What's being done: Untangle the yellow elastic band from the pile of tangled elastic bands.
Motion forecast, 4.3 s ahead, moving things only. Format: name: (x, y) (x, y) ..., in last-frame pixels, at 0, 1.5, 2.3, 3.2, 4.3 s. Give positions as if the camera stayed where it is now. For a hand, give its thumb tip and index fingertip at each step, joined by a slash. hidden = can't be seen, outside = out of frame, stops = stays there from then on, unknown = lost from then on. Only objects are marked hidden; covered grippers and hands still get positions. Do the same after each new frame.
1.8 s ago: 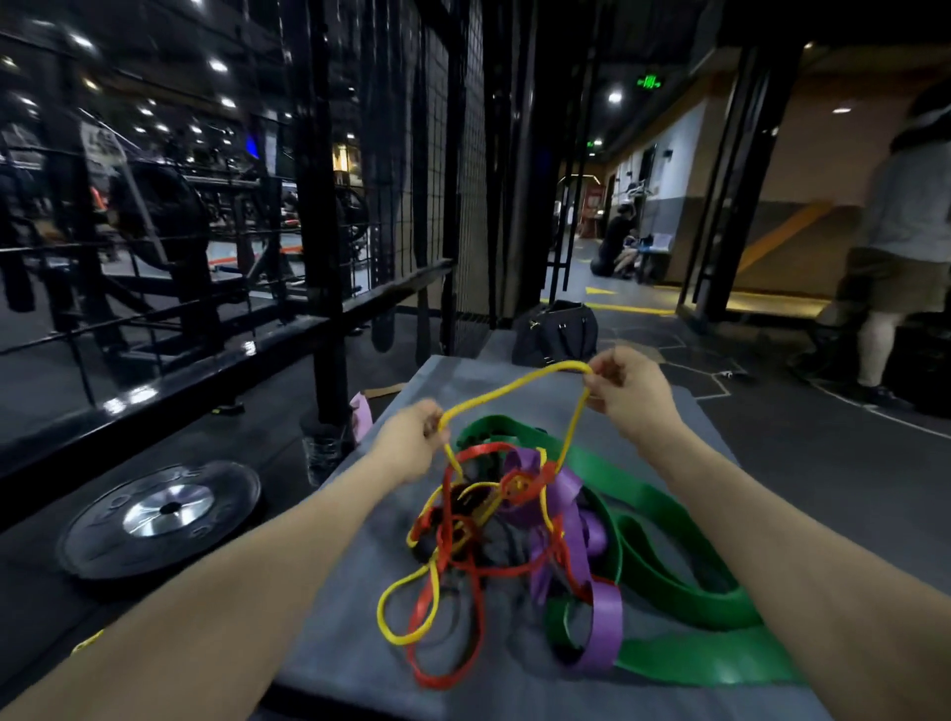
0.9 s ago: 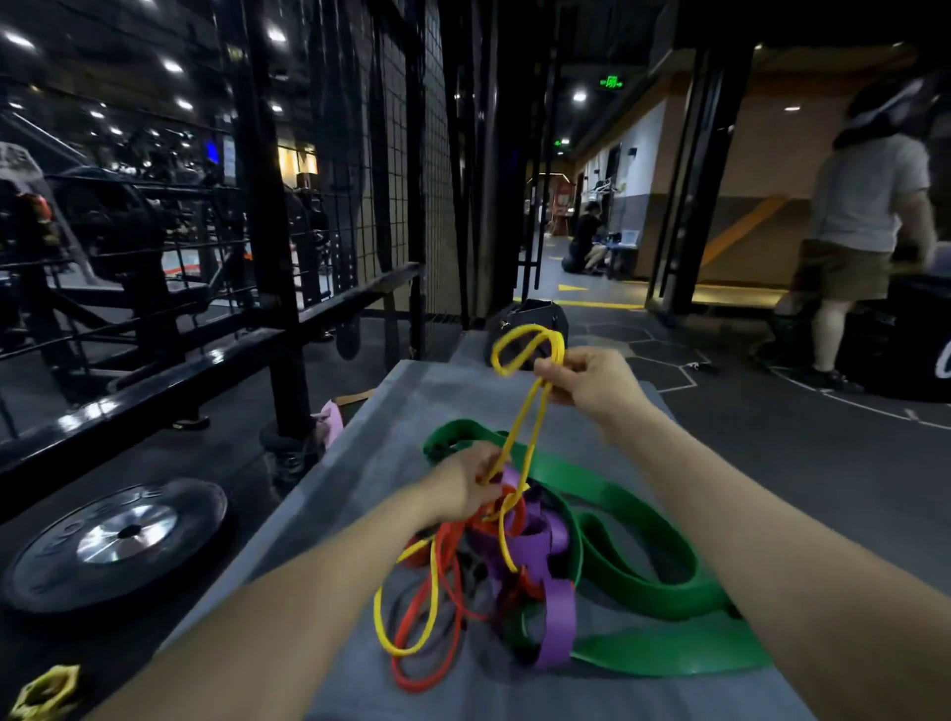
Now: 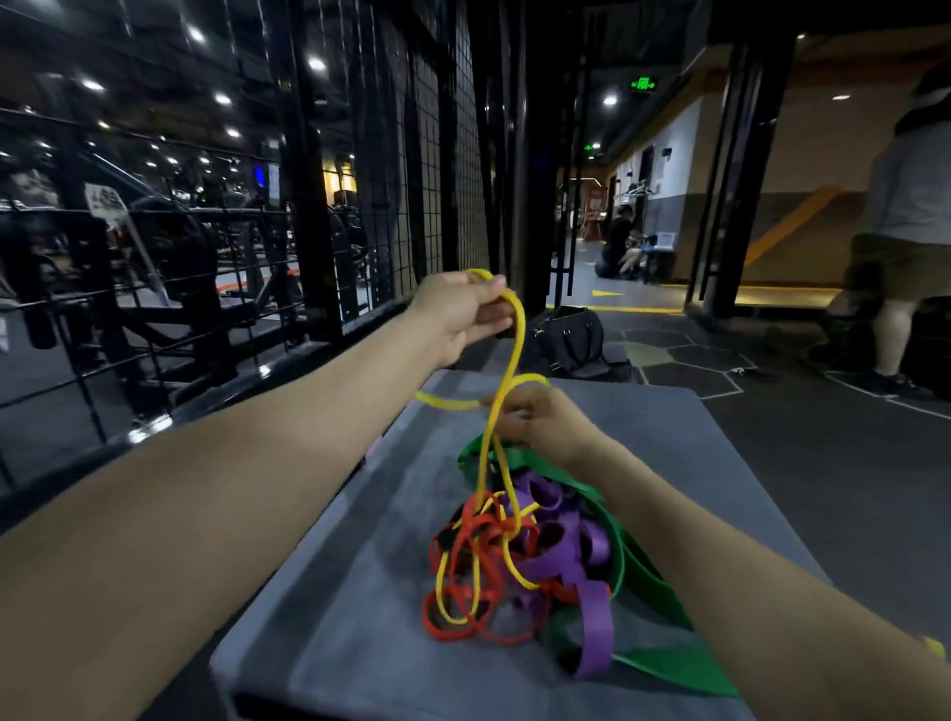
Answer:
yellow elastic band: (493, 439) (531, 439) (565, 431) (571, 387) (566, 425)
red elastic band: (473, 572) (473, 572) (473, 572) (473, 572) (494, 564)
left hand: (504, 284)/(503, 287) (480, 352)/(484, 357) (533, 388)/(535, 416) (490, 331)/(490, 336) (525, 432)/(519, 454)
right hand: (499, 427)/(499, 436) (561, 426)/(571, 440) (591, 394)/(585, 415) (587, 362)/(590, 376) (539, 375)/(552, 386)

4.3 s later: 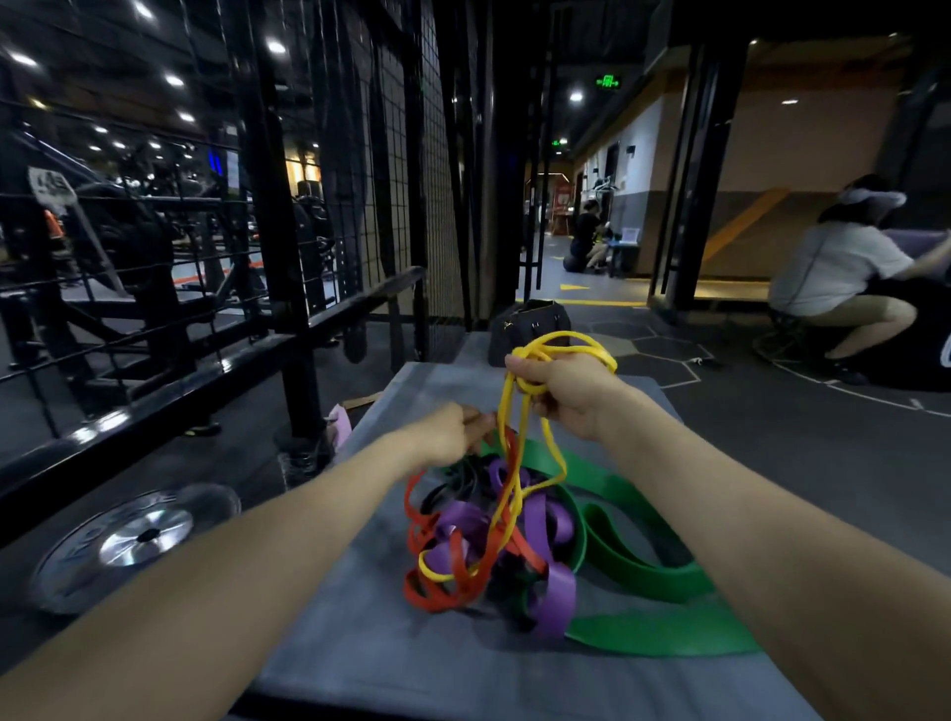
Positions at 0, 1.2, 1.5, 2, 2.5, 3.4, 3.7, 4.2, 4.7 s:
yellow elastic band: (528, 409) (535, 390) (522, 410) (462, 432) (428, 460) (402, 427) (396, 422) (376, 449) (373, 427)
red elastic band: (461, 543) (449, 526) (446, 547) (441, 541) (425, 547) (427, 486) (437, 464) (421, 506) (406, 510)
left hand: (490, 418)/(485, 439) (451, 405)/(446, 403) (525, 432)/(519, 411) (432, 418)/(435, 421) (403, 416)/(415, 416) (361, 361)/(374, 361) (344, 370)/(361, 377) (330, 419)/(350, 418) (347, 393)/(362, 392)
right hand: (502, 362)/(514, 372) (523, 329)/(533, 342) (499, 351)/(512, 362) (477, 435)/(478, 437) (461, 520)/(449, 516) (561, 394)/(554, 409) (526, 302)/(526, 294) (515, 416)/(527, 422) (431, 483)/(432, 463)

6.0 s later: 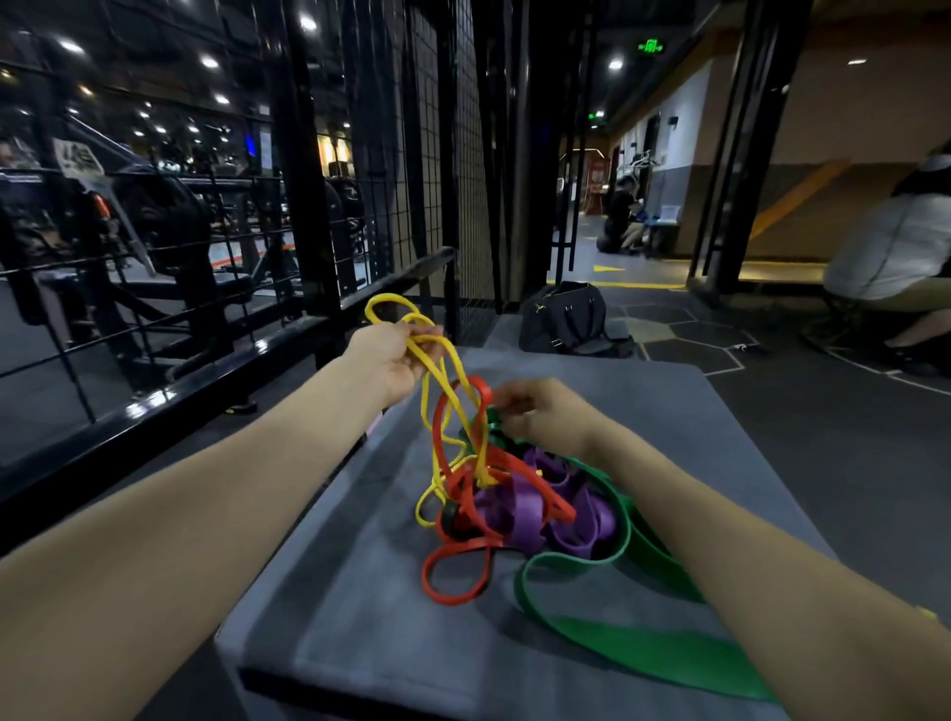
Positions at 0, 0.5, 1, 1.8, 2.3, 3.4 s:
yellow elastic band: (438, 387) (417, 385) (427, 469) (373, 540) (433, 508) (357, 507)
red elastic band: (475, 488) (502, 471) (525, 509) (520, 514) (459, 511) (462, 478)
purple elastic band: (550, 510) (550, 510) (550, 510) (550, 510) (508, 514) (540, 521)
left hand: (410, 329)/(427, 328) (361, 307)/(375, 303) (352, 426)/(364, 418) (510, 555)/(479, 492) (453, 439)/(461, 437) (415, 372)/(419, 381)
right hand: (504, 423)/(485, 412) (554, 335)/(550, 342) (649, 406)/(638, 409) (562, 463)/(560, 473) (503, 521)/(527, 476) (543, 366)/(541, 368)

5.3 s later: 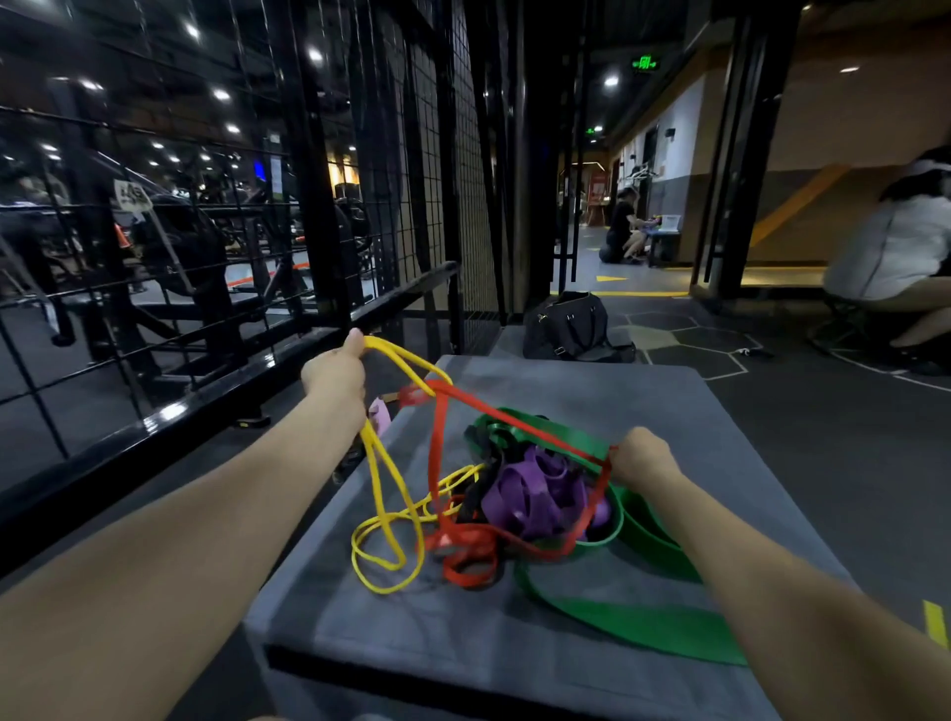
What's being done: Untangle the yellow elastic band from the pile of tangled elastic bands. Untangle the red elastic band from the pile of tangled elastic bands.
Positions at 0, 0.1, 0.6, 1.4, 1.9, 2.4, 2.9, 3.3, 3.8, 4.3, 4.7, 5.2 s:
yellow elastic band: (389, 483) (391, 483) (425, 496) (431, 497) (430, 525) (379, 541) (363, 542) (368, 560) (372, 489) (503, 380) (690, 363) (671, 426)
red elastic band: (475, 498) (474, 498) (492, 535) (486, 553) (510, 521) (536, 544) (496, 579) stops
left hand: (364, 328)/(375, 344) (372, 333)/(381, 358) (443, 360)/(448, 370) (449, 386)/(454, 394) (448, 439)/(444, 446) (386, 431)/(389, 444) (363, 499)/(367, 484) (364, 553)/(352, 531) (361, 469)/(362, 460) (493, 324)/(490, 322) (630, 354)/(626, 354) (633, 410)/(626, 403)
right hand: (619, 460)/(616, 468) (621, 466)/(626, 470) (496, 435)/(519, 452) (460, 467)/(473, 468) (509, 423)/(512, 409) (577, 440)/(579, 431) (428, 498)/(434, 484) (415, 532)/(419, 499) (389, 438)/(401, 446) (482, 357)/(492, 358) (668, 342)/(684, 346) (664, 405)/(678, 414)

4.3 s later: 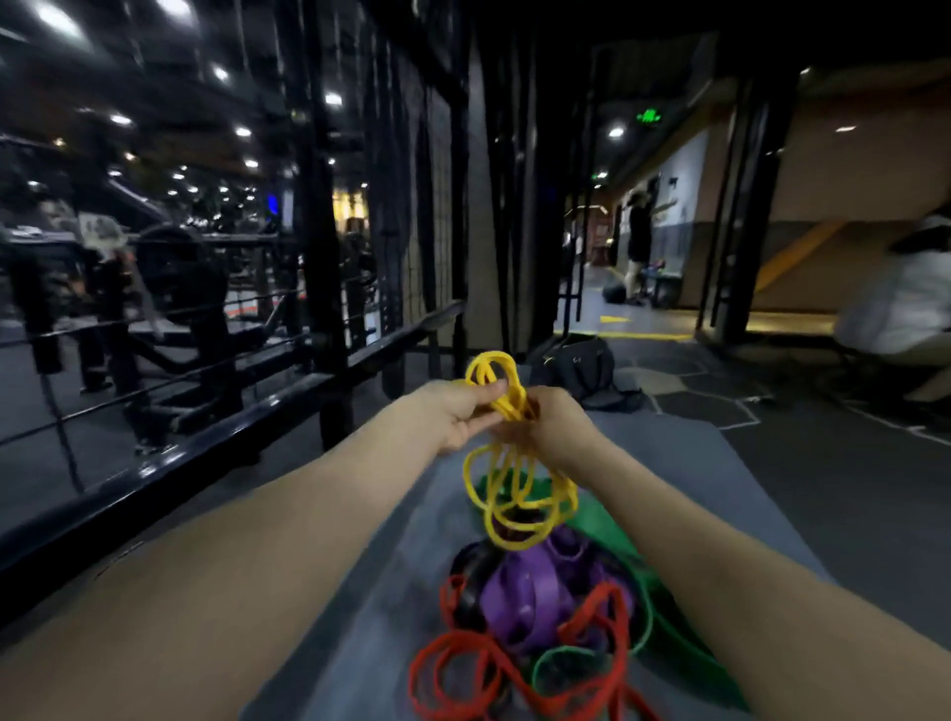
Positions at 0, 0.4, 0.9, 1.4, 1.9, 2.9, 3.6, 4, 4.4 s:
yellow elastic band: (514, 453) (720, 435) (693, 496) (711, 497) (723, 502) stops
red elastic band: (513, 669) (513, 669) (513, 669) (513, 669) (513, 669) (540, 662) (455, 613) (374, 631) (380, 628)
purple elastic band: (542, 590) (542, 590) (542, 590) (542, 590) (542, 590) (542, 590) (521, 605) stops
left hand: (505, 388)/(502, 387) (655, 421)/(650, 420) (652, 476)/(644, 466) (654, 473)/(647, 459) (603, 517)/(594, 497) outside/(511, 640) (391, 594)/(392, 612) (279, 607)/(286, 623) (248, 606)/(253, 623)
right hand: (492, 427)/(504, 430) (698, 408)/(718, 415) (686, 471)/(702, 482) (723, 477)/(737, 490) (644, 519)/(660, 517) (592, 678)/(602, 611) (532, 619)/(524, 602) (447, 663)/(444, 595) (471, 645)/(489, 610)

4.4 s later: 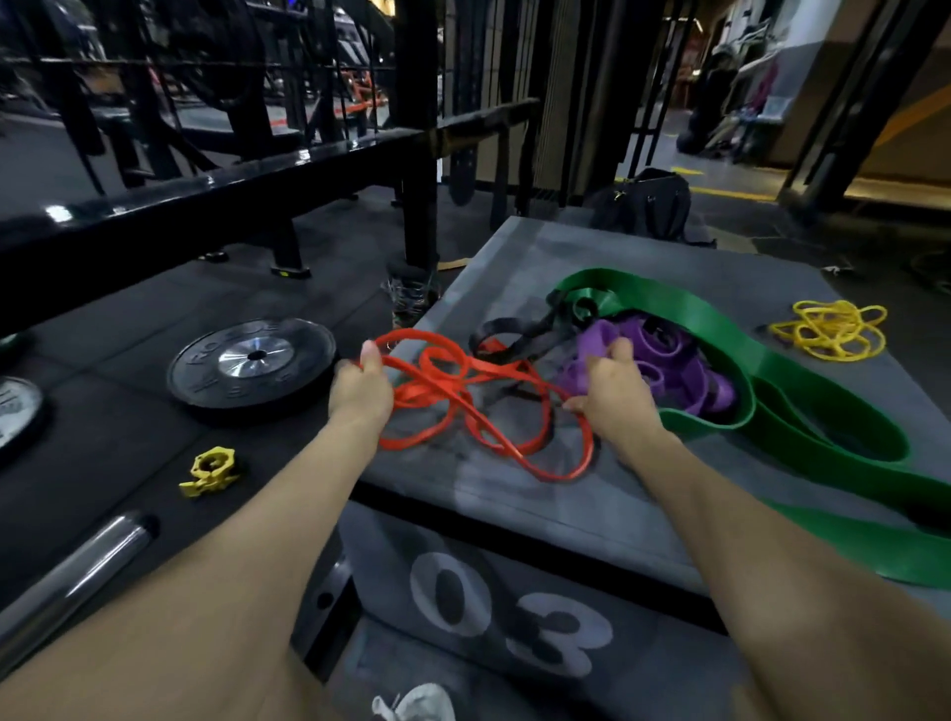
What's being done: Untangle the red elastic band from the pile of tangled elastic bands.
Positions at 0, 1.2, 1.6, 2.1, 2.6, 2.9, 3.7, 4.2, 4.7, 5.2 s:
red elastic band: (464, 398) (491, 414) (505, 419) (505, 425) (469, 401) (486, 391) (471, 410) (452, 419) (456, 409) (657, 215)
purple elastic band: (646, 369) (666, 363) stops
black elastic band: (523, 337) (546, 351) (564, 329) (551, 363) (584, 308) (630, 296) (579, 365) (574, 357) stops
left hand: (364, 340)/(362, 363) (494, 385)/(507, 373) (488, 387)/(515, 375) (520, 388)/(508, 400) (575, 378)/(539, 352) (576, 362)/(594, 353) (450, 397)/(442, 361) (407, 387)/(394, 383) (433, 393)/(423, 385) (618, 181)/(617, 163)
right hand: (571, 405)/(589, 380) (549, 356)/(557, 344) (574, 343)/(594, 309) (569, 355)/(558, 352) (572, 319)/(578, 321) (615, 298)/(623, 308) (610, 397)/(584, 368) (434, 427)/(482, 347) (473, 414)/(477, 378) (690, 216)/(717, 186)

